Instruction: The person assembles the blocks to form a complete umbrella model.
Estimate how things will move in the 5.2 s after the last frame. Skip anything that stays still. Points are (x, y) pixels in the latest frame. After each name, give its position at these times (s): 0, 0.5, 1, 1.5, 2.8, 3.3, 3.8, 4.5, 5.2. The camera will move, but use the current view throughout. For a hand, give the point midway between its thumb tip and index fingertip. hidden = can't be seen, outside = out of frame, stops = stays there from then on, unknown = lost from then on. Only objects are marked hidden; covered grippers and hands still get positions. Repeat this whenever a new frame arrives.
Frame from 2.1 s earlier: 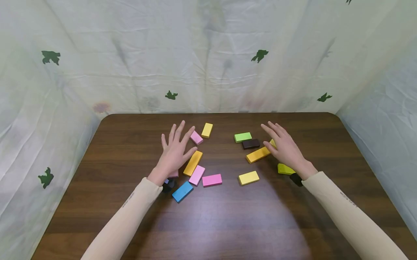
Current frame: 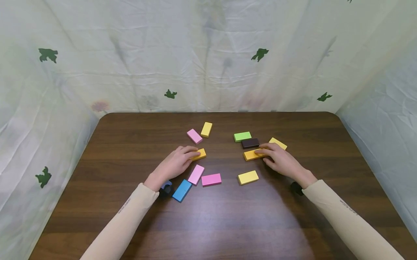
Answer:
long orange block: (197, 155) (203, 153) (212, 151) (217, 149) stops
long orange block: (254, 155) (250, 153) (245, 150) (241, 149) stops
left hand: (191, 157) (195, 160) (203, 156) (207, 154) (210, 154) unknown
right hand: (253, 156) (249, 157) (244, 155) (239, 153) (237, 153) unknown

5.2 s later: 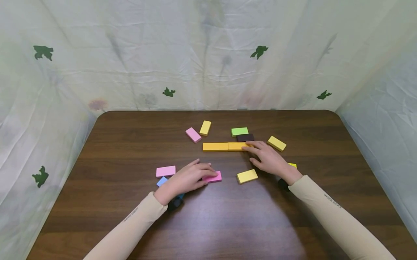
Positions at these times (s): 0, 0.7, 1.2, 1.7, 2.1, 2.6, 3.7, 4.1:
hot pink block: (213, 177) (215, 175) (218, 176) (222, 172) (226, 165) (229, 161) stops
left hand: (206, 179) (203, 177) (211, 174) (218, 172) (223, 165) (219, 168) (219, 166) (218, 157)

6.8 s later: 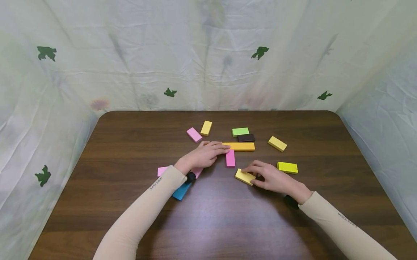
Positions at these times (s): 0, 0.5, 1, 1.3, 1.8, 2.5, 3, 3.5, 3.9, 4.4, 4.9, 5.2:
pale yellow block: (246, 177) (243, 180) (238, 181) (235, 178) (233, 177) (231, 176) stops
right hand: (240, 177) (238, 180) (232, 182) (229, 180) (227, 179) (226, 177) (226, 176) (227, 175) (227, 175) (238, 154) (239, 152) (230, 165)

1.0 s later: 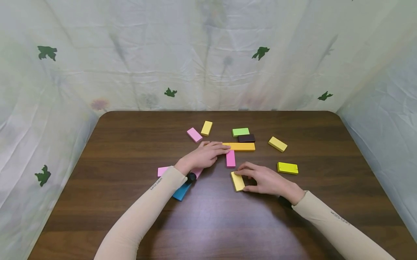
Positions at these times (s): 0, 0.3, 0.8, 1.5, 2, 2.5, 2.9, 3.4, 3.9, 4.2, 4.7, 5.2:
pale yellow block: (238, 181) (235, 179) (233, 177) (232, 176) stops
right hand: (232, 182) (230, 181) (227, 179) (227, 177) (227, 177) (227, 176) (228, 175) (238, 154) (240, 152) (231, 165) (227, 176) unknown

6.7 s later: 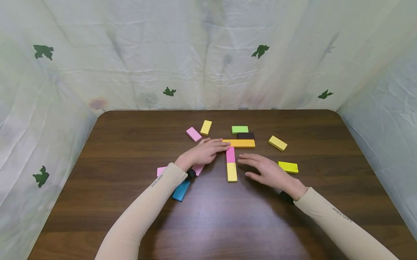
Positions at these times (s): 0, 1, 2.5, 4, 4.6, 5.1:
bright lemon-yellow block: (288, 168) (287, 167) (259, 173) (232, 194) stops
right hand: (236, 168) (279, 167) (252, 175) (233, 198) stops

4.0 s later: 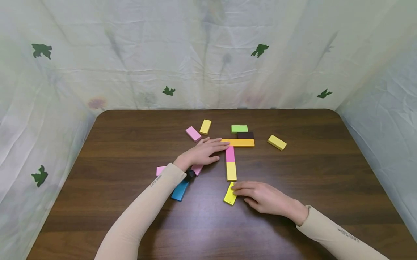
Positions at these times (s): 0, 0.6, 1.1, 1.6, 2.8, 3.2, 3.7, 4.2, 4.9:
right hand: (233, 197) (231, 200) (232, 199) (232, 199) (231, 197) (232, 193) (232, 191) (232, 181) (233, 162)

